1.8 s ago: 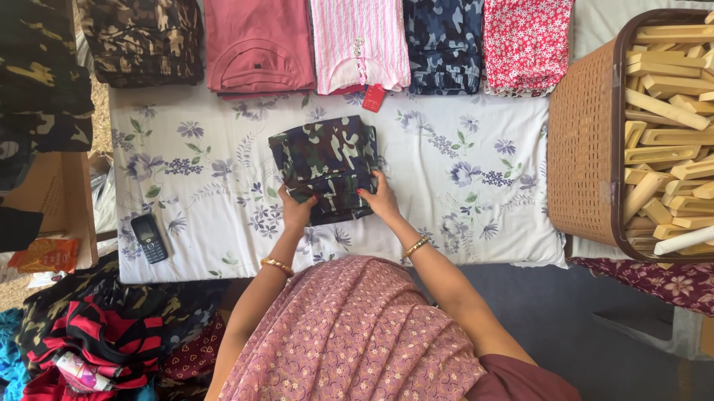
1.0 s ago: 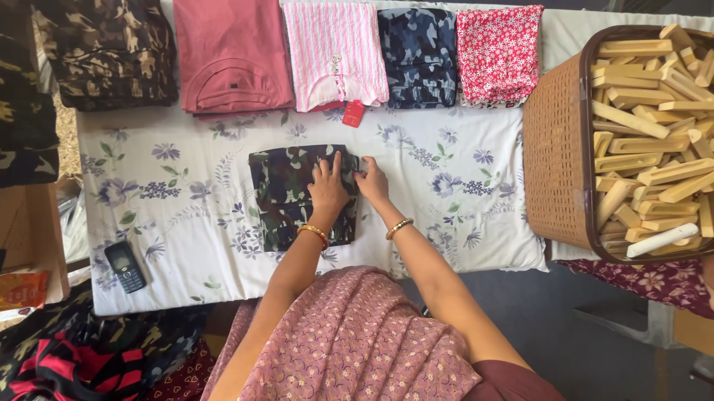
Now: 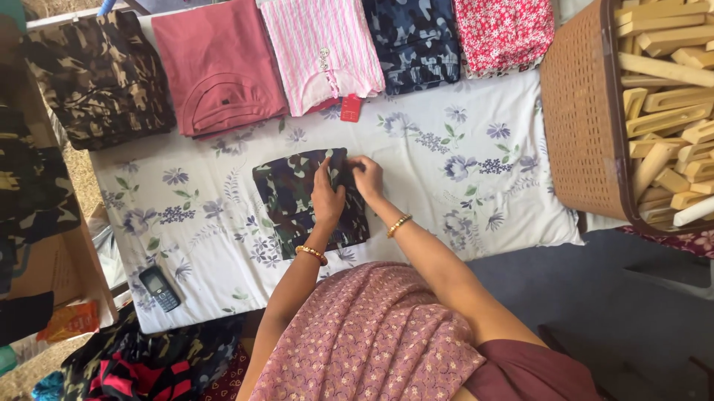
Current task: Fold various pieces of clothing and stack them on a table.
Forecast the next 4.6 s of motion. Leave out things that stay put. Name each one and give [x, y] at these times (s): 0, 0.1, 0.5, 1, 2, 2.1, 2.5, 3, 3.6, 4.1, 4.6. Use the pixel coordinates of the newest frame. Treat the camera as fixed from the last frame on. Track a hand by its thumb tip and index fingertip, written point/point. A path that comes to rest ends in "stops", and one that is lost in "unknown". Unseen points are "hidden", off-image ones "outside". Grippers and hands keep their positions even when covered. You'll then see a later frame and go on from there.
navy, green and white camouflage pants: [306, 203] [306, 202] [309, 203] [305, 199] [342, 211] [361, 204] [420, 89] [414, 5] [419, 25] stops
left hand: [339, 187]/[326, 157] [341, 187]/[328, 157] [353, 196]/[337, 172] [285, 222]/[273, 212] [326, 223]/[312, 197] [344, 216]/[329, 188] [398, 119]/[383, 80] [384, 56]/[376, 26] [396, 97]/[388, 65] [224, 173]/[205, 139] outside
right hand: [354, 169]/[348, 160] [355, 177]/[347, 164] [351, 169]/[344, 154] [345, 211]/[355, 201] [379, 210]/[373, 198] [395, 204]/[389, 192] [448, 105]/[450, 84] [438, 44]/[453, 17] [435, 80]/[454, 49] [391, 188]/[387, 166] [379, 171]/[380, 146]

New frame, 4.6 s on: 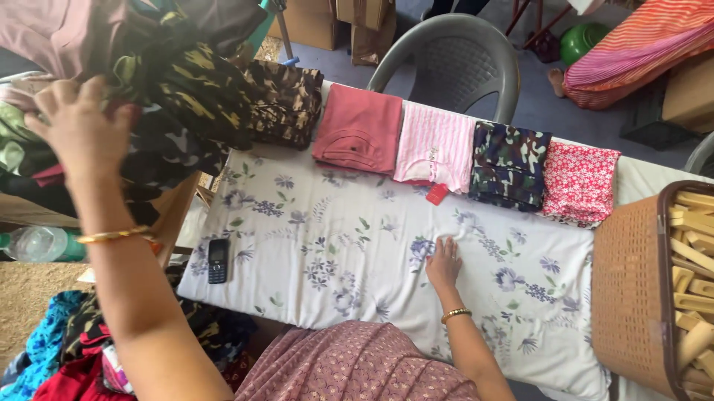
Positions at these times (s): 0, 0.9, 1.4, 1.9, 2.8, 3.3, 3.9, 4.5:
dark green and yellow camouflage pants: [201, 91] [239, 109] [295, 164] [578, 277] [393, 227] [371, 227] [372, 226] [381, 240]
left hand: [126, 112]/[101, 87] [220, 132]/[218, 93] [180, 123]/[162, 68] [198, 128]/[168, 74] [300, 215]/[290, 209] [264, 230]/[250, 215] [287, 207]/[288, 198] [286, 198]/[285, 186]
right hand: [428, 257]/[437, 237] [258, 149]/[247, 116] [407, 222]/[395, 205] outside [485, 265]/[500, 247] [512, 256]/[516, 240] [515, 257]/[516, 243] [521, 252]/[524, 244]

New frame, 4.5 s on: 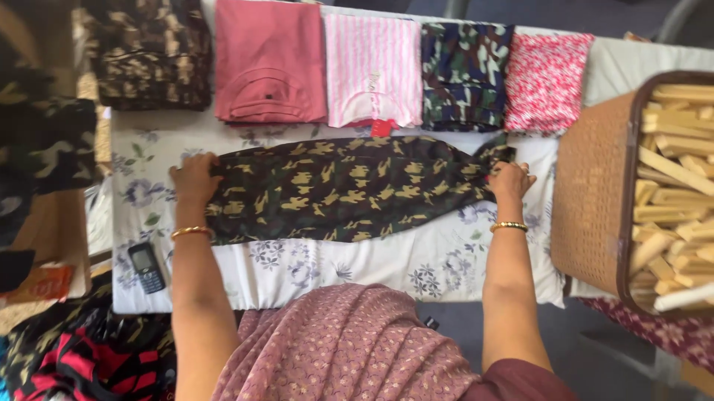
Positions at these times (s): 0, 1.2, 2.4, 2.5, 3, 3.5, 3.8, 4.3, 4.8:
dark green and yellow camouflage pants: [346, 189] [345, 176] [319, 184] [319, 185] [324, 194] [336, 192] [302, 197] [271, 197] [292, 195]
left hand: [223, 178]/[216, 164] [161, 158]/[151, 149] [176, 212]/[140, 215] [178, 207]/[141, 220] [174, 219]/[166, 217] [190, 215]/[172, 209] [260, 188]/[278, 185] [202, 201]/[192, 192] [221, 203]/[201, 195]
right hand: [492, 177]/[495, 168] [575, 176]/[579, 167] [498, 215]/[520, 218] [497, 211]/[523, 215] [515, 219]/[529, 215] [510, 218]/[520, 214] [352, 224]/[357, 206] [381, 211]/[388, 197] [377, 212]/[380, 204]

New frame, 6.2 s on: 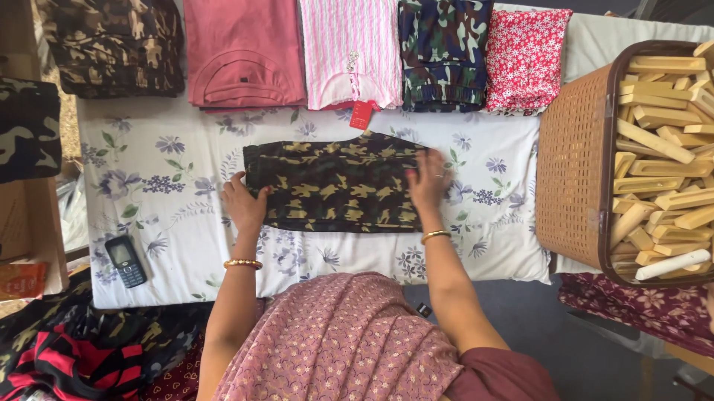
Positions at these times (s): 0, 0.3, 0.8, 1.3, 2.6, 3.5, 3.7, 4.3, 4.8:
dark green and yellow camouflage pants: [340, 185] [338, 183] [331, 186] [298, 191] [342, 159] [332, 174] [335, 186] [340, 198] [344, 198]
left hand: [266, 189]/[243, 174] [265, 191]/[238, 177] [278, 200]/[275, 187] [260, 186]/[278, 180] [349, 218]/[353, 180] [314, 200]/[301, 184] [306, 206]/[293, 193] [362, 191]/[380, 175] [370, 191]/[383, 179]
right hand: [407, 172]/[416, 150] [426, 178]/[450, 162] [416, 193]/[430, 184] [315, 228]/[314, 193] [390, 219]/[389, 205] [365, 204]/[376, 185] [369, 214]/[380, 198] [382, 163]/[390, 155] [381, 170]/[385, 166]

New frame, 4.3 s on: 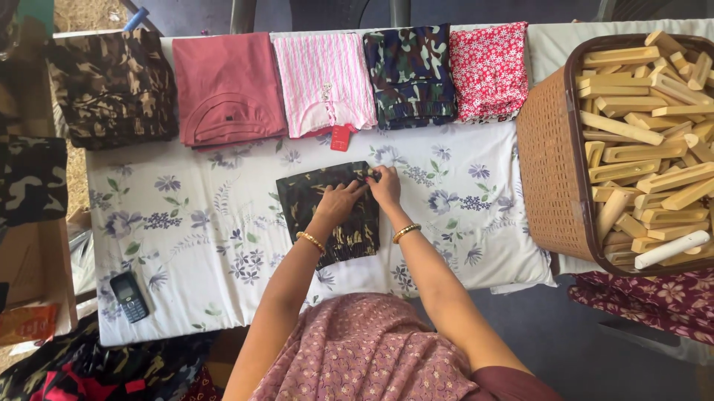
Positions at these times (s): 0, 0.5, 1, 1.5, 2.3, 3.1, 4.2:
dark green and yellow camouflage pants: [328, 215] [330, 215] [330, 213] [329, 209] [328, 213] [334, 211] [414, 75]
left hand: [348, 206]/[364, 190] [354, 205]/[365, 193] [355, 199]/[363, 188] [334, 204]/[339, 190] [307, 233]/[280, 220] [319, 228]/[308, 212] [392, 109]/[392, 80]
right hand: [367, 179]/[374, 170] [365, 185]/[368, 180] [358, 189]/[355, 180] [357, 174]/[358, 164] [365, 219]/[374, 211] [374, 223]/[367, 217] [446, 109]/[468, 91]

